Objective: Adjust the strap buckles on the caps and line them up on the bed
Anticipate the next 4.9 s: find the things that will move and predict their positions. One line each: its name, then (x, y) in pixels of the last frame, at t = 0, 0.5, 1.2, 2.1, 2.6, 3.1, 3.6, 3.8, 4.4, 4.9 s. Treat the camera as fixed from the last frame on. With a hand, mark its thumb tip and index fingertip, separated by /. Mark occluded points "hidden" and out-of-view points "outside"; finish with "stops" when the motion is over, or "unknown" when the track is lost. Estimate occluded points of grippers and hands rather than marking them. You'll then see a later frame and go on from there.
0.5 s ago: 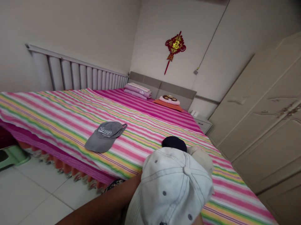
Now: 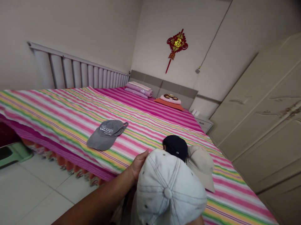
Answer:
white cap with dark pony logo: (169, 189) (152, 198) (148, 212) (141, 218) (142, 224) (146, 223) (144, 223) (143, 222) (141, 223) outside
left hand: (149, 149)/(163, 158) (145, 163)/(152, 161) (153, 176)/(156, 171) (159, 179)/(154, 175) (151, 183)/(153, 174) (149, 182)/(154, 177) (151, 180)/(158, 174) (151, 181)/(159, 174) (150, 182)/(157, 172) (152, 188)/(162, 177)

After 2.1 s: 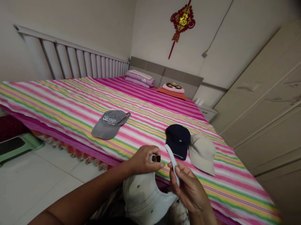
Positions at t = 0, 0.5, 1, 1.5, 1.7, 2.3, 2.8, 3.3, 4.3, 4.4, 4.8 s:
white cap with dark pony logo: (147, 198) (148, 203) (151, 202) (150, 202) (149, 201) (147, 201) (148, 204) stops
left hand: (163, 164)/(158, 161) (155, 168)/(157, 160) (153, 168)/(158, 162) (156, 165)/(162, 160) (155, 166)/(163, 160) (154, 167)/(162, 158) (157, 172)/(166, 163) (158, 174)/(167, 165) (157, 173)/(166, 163) stops
right hand: (175, 166)/(170, 165) (181, 169)/(177, 170) (186, 172)/(182, 173) (171, 171)/(172, 178) (169, 169)/(172, 177) (166, 170)/(169, 179) (165, 170)/(166, 178) (165, 169)/(166, 177) (163, 167)/(163, 176) (165, 166)/(164, 175) (162, 169)/(162, 176)

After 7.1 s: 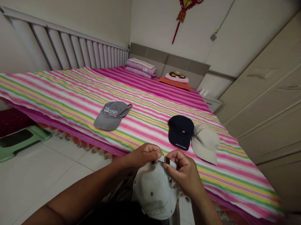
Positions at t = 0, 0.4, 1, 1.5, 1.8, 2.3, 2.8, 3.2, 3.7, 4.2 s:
white cap with dark pony logo: (154, 190) (155, 191) (155, 192) (154, 195) (154, 195) (154, 196) (156, 197) (156, 195) (159, 194) (159, 194)
left hand: (161, 156)/(156, 160) (162, 150)/(159, 159) (158, 151)/(155, 157) (162, 159)/(158, 162) (160, 159)/(156, 162) (159, 161)/(155, 162) (165, 160)/(159, 160) (162, 158)/(157, 158) (162, 159)/(156, 158) (162, 162)/(158, 154)
right hand: (164, 164)/(168, 162) (163, 163)/(169, 161) (173, 167)/(172, 174) (161, 166)/(161, 161) (162, 168)/(162, 164) (163, 168)/(164, 167) (166, 160)/(164, 160) (171, 160)/(170, 171) (171, 159)/(172, 169) (172, 160)/(172, 170)

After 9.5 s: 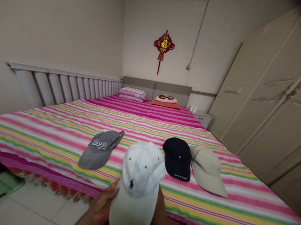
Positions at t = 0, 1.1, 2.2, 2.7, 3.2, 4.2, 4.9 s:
white cap with dark pony logo: (140, 181) (150, 146) (150, 151) stops
left hand: (121, 191)/(129, 177) (141, 151)/(141, 147) (141, 157)/(140, 158) (143, 217)/(144, 213) (137, 210)/(136, 211) (130, 196)/(129, 199) (88, 170)/(87, 170)

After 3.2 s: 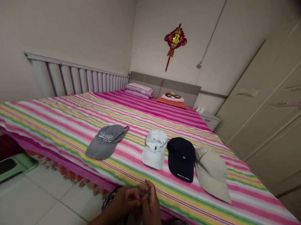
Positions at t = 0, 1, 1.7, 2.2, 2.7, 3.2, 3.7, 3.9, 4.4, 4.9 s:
gray cap with 'Always' lettering: (106, 141) (106, 141) (106, 141) (106, 139) (121, 122) (149, 190) (155, 205) (155, 202) (157, 211) outside
left hand: (140, 203)/(138, 204) (133, 189)/(132, 191) (94, 160)/(93, 159) (94, 151)/(92, 152) (111, 140)/(110, 138) (121, 209)/(132, 196) (127, 181)/(138, 172) (123, 178)/(128, 175) (131, 181)/(143, 169) (142, 186)/(150, 179)
right hand: (144, 194)/(145, 181) (138, 183)/(141, 170) (147, 187)/(148, 175) (146, 189)/(146, 180) (143, 187)/(142, 183) (175, 181)/(170, 177) (181, 191)/(178, 187) (184, 194)/(184, 189) (189, 207)/(185, 195) (196, 212)/(187, 204)

